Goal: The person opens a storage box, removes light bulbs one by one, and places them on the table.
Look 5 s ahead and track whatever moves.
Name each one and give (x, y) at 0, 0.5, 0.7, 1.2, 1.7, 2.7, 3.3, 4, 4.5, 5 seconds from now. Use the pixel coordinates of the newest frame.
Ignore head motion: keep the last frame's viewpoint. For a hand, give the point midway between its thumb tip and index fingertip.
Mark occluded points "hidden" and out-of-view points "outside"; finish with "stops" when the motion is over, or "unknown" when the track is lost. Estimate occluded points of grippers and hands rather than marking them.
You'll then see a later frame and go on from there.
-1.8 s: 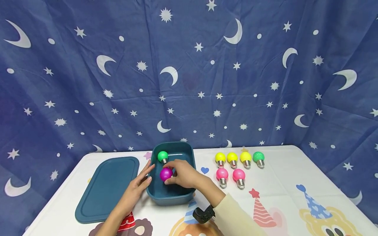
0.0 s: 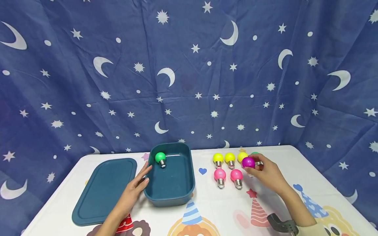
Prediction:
purple light bulb: (249, 163) (251, 171) (251, 173) stops
right hand: (246, 163) (249, 171) (248, 173) stops

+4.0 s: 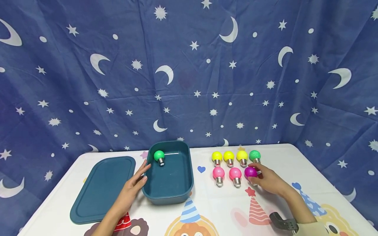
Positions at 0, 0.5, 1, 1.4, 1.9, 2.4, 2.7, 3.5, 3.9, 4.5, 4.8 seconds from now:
right hand: (248, 173) (248, 173) (248, 173) (248, 173) (250, 173) (248, 172) (249, 173) (249, 172) (252, 168) (199, 148) (170, 149)

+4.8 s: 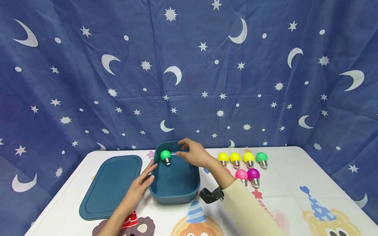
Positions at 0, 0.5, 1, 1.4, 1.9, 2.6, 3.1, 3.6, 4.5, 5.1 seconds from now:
green light bulb: (166, 157) (165, 156) (164, 157) (165, 158) (170, 150) (201, 150) (233, 160) (261, 167) (266, 175) (269, 175)
right hand: (177, 148) (163, 153) (161, 157) (162, 157) (166, 148) (197, 150) (229, 160) (257, 166) (265, 173) (267, 173)

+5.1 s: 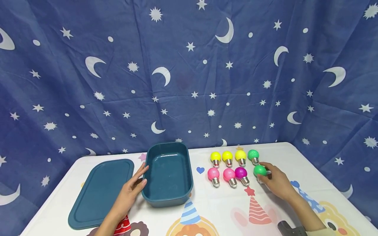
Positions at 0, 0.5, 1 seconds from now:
left hand: (147, 173) (145, 171) (137, 168)
right hand: (258, 170) (258, 170) (265, 159)

